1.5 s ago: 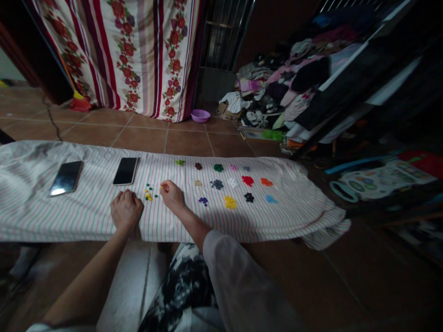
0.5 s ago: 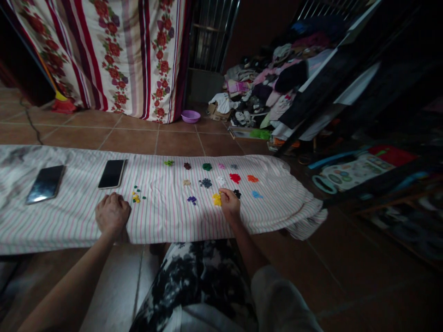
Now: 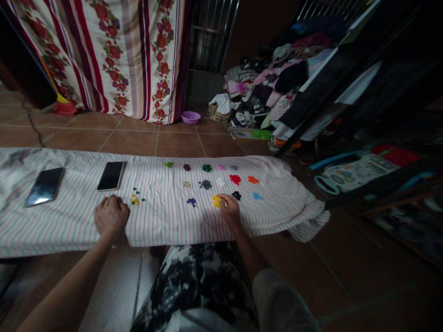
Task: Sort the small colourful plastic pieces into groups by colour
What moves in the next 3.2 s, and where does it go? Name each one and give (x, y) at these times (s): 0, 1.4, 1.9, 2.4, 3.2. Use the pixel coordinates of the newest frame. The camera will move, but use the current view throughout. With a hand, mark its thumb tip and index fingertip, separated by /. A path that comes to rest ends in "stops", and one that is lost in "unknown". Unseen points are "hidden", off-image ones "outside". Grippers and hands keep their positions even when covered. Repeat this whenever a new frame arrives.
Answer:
small dark green plastic piece: (143, 199) (143, 199) (143, 199) (143, 200) (154, 191)
right hand: (222, 201)/(217, 197) (224, 196)/(218, 190) (169, 204)/(161, 201) (144, 200)/(141, 196) (156, 194)/(152, 191)

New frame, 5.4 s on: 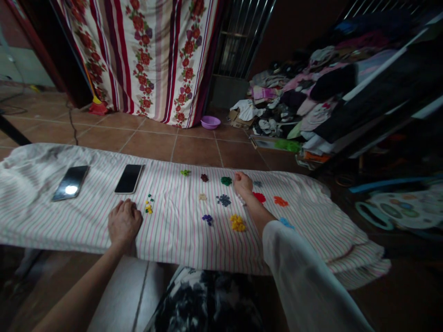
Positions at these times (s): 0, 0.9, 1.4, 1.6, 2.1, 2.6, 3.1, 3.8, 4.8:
small yellow plastic piece: hidden hidden hidden (151, 201) (160, 201) (181, 200) (228, 205) (234, 214) hidden
right hand: (236, 179)/(233, 174) (154, 207)/(147, 205) (152, 205)/(149, 206) (153, 205)/(151, 204) (163, 207)/(158, 204) (184, 204)/(179, 201) (231, 208)/(225, 204) (238, 217)/(231, 214) (240, 216)/(234, 211)

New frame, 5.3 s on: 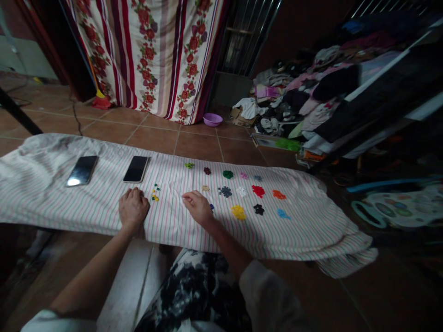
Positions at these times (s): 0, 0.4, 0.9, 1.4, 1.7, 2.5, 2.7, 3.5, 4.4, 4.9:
small yellow plastic piece: hidden (155, 197) (164, 196) (189, 194) (220, 196) (234, 204) (234, 205) hidden hidden hidden
right hand: (185, 200)/(182, 198) (155, 200)/(156, 197) (165, 199)/(162, 197) (191, 197)/(186, 195) (221, 199)/(216, 194) (239, 208)/(232, 205) (239, 208)/(231, 205) (232, 208)/(228, 208) (211, 201)/(207, 198) (158, 200)/(155, 197)

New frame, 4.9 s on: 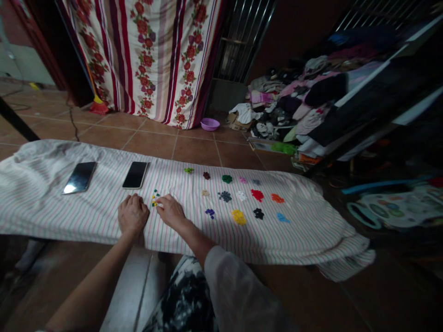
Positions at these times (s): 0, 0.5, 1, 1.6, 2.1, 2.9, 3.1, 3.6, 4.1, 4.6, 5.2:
small yellow plastic piece: (156, 203) (161, 201) (179, 204) (238, 209) hidden hidden hidden hidden hidden hidden hidden
right hand: (158, 207)/(155, 203) (161, 205)/(159, 203) (181, 209)/(178, 204) (240, 213)/(235, 208) (241, 216)/(236, 213) (233, 214)/(230, 209) (236, 213)/(232, 208) (198, 221)/(191, 215) (163, 207)/(155, 202) (157, 205)/(149, 201) (156, 204)/(153, 202)

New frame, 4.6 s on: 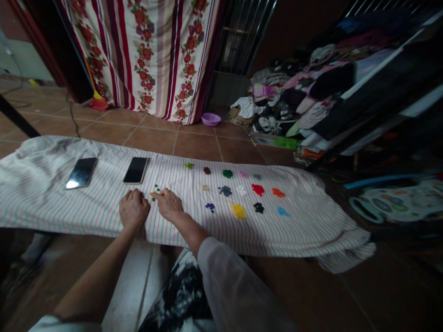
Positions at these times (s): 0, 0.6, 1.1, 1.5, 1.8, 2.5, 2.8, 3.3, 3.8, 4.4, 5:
small yellow plastic piece: (153, 196) (156, 195) (163, 196) (180, 203) (226, 202) (235, 204) hidden hidden hidden hidden hidden
left hand: (143, 198)/(143, 194) (143, 198)/(143, 194) (143, 199)/(142, 194) (143, 199)/(143, 194) (143, 199)/(143, 195) (144, 199)/(144, 196) (144, 199)/(144, 195) (144, 199)/(144, 196) (164, 203)/(166, 199) (217, 215)/(219, 213) (209, 215)/(215, 211)
right hand: (158, 199)/(150, 195) (157, 199)/(154, 197) (163, 199)/(160, 196) (183, 208)/(178, 203) (227, 207)/(222, 202) (240, 207)/(233, 203) (231, 207)/(229, 202) (233, 207)/(229, 204) stops

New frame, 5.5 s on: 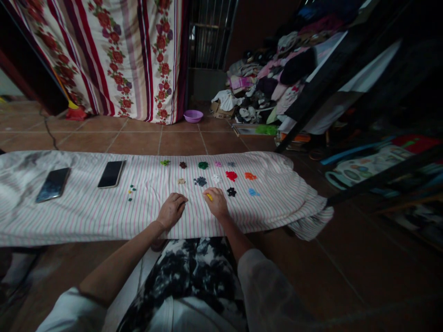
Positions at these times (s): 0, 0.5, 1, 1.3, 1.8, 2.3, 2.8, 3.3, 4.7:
left hand: (185, 204)/(189, 203) (181, 204)/(186, 197) (178, 205)/(180, 202) (178, 204)/(182, 200) (182, 204)/(185, 202) (187, 201)/(190, 200) (184, 182)/(183, 178) (180, 181)/(183, 181) (181, 180)/(181, 181)

